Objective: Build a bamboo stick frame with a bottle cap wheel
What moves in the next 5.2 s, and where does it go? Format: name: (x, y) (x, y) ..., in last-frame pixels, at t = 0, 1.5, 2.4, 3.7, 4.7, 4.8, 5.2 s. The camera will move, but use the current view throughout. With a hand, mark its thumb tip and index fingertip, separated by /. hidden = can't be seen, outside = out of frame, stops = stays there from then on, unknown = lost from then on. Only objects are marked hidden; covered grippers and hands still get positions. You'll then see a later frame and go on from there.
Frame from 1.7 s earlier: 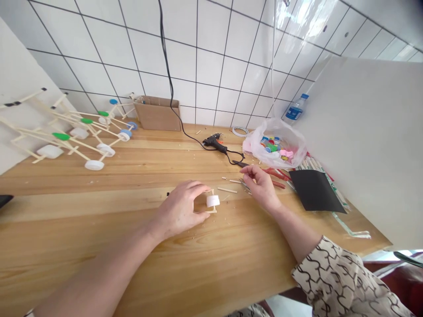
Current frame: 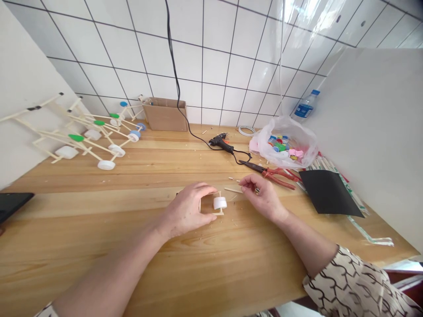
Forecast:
right hand: (243, 187)/(239, 186) (225, 208)/(222, 203) (232, 199)/(231, 196) (237, 188)/(246, 205) (237, 190)/(243, 202) stops

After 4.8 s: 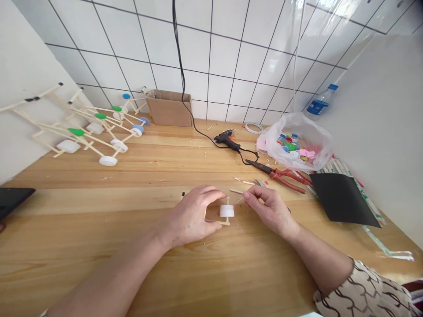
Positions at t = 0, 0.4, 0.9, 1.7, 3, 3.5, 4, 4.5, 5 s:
bamboo stick frame with white bottle cap wheel: (224, 211) (224, 211) (224, 212) (226, 212) (226, 214) (224, 209) (220, 203) stops
left hand: (219, 220)/(229, 202) (219, 221)/(229, 202) (219, 221)/(229, 202) (220, 222)/(228, 202) (219, 224)/(228, 205) (216, 218)/(227, 200) stops
right hand: (244, 193)/(249, 206) (243, 194)/(249, 207) (248, 190)/(248, 199) (243, 199)/(243, 203) (242, 203)/(234, 201) (247, 194)/(241, 190) (244, 194)/(242, 199) stops

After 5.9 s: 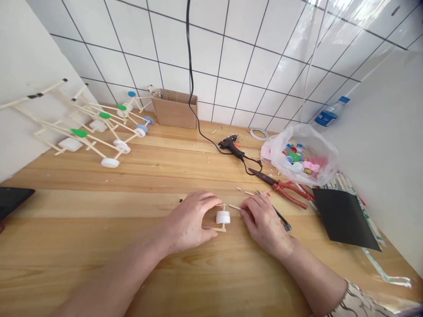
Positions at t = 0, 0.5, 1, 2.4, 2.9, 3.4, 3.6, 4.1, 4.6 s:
bamboo stick frame with white bottle cap wheel: (220, 217) (220, 217) (219, 213) (203, 202) (203, 202) (203, 202) (203, 202) (205, 195) (205, 196)
left hand: (213, 230)/(224, 206) (211, 228)/(224, 205) (211, 224)/(223, 202) (227, 218)/(225, 210) (224, 248)/(214, 253) (208, 231)/(206, 236) (212, 228)/(207, 232) (211, 223)/(207, 226) (219, 218)/(220, 215)

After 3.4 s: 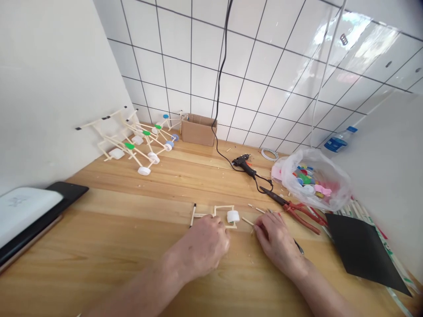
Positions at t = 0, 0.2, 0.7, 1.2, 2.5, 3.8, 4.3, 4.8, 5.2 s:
bamboo stick frame with white bottle cap wheel: (219, 214) (219, 214) (221, 208) (228, 213) stops
short bamboo stick: (250, 223) (250, 222) (250, 223) (249, 226) (243, 242) (243, 243) (243, 244) (242, 247) (243, 249)
left hand: (221, 244)/(218, 249) (224, 241)/(220, 245) (224, 236)/(220, 239) (231, 232)/(233, 229) (245, 242)/(238, 254) (236, 242)/(236, 251) (237, 241)/(236, 251) (237, 243)/(237, 250) (239, 244)/(238, 252)
right hand: (257, 224)/(258, 231) (258, 224)/(257, 231) (258, 225)/(257, 232) (258, 228)/(257, 233) (252, 241)/(254, 248) (290, 210)/(291, 206) (289, 210)/(291, 211) (313, 212)/(316, 211) (303, 211)/(305, 207)

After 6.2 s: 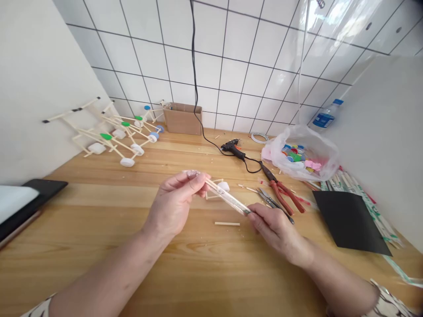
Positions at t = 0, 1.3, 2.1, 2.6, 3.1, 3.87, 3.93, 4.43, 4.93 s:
pair of bamboo chopsticks: (228, 197) (221, 200) (225, 197) (237, 218) (238, 218) (234, 199) (234, 198) (234, 188) (232, 192)
clear chopstick wrapper with green print: (233, 202) (227, 208) (237, 209) hidden hidden hidden hidden hidden (340, 220)
left hand: (210, 178)/(208, 181) (212, 184)/(217, 193) (212, 182)/(216, 184) (234, 206)/(235, 214) (230, 204)/(229, 214) (204, 176)/(201, 183) (203, 175)/(199, 183) (197, 168)/(194, 172) (199, 169)/(194, 174)
right hand: (249, 214)/(250, 225) (243, 222)/(252, 240) (245, 218)/(250, 236) (244, 232)/(236, 235) (246, 229)/(260, 251) (266, 220)/(283, 241) (267, 220)/(284, 241) (283, 192)/(285, 204) (294, 183)/(290, 184)

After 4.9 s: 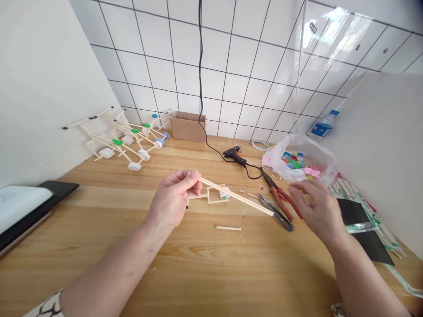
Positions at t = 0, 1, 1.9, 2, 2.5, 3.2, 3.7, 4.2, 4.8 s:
pair of bamboo chopsticks: (234, 195) (276, 196) (265, 205) (264, 205) (272, 205) (262, 219) (260, 218) (264, 217) (261, 210)
left hand: (203, 174)/(198, 178) (223, 192)/(229, 201) (246, 227)/(244, 245) (247, 229)/(246, 245) (243, 238)/(235, 252) (249, 232)/(243, 250) (251, 231)/(248, 252) (250, 231)/(248, 250) (234, 219)/(231, 238)
right hand: (293, 189)/(290, 190) (261, 213)/(259, 218) (253, 213)/(251, 218) (251, 214)/(250, 218) (256, 215)/(252, 220) (258, 216)/(257, 223) (247, 224)/(247, 233) (247, 225)/(246, 233) (276, 205)/(269, 196)

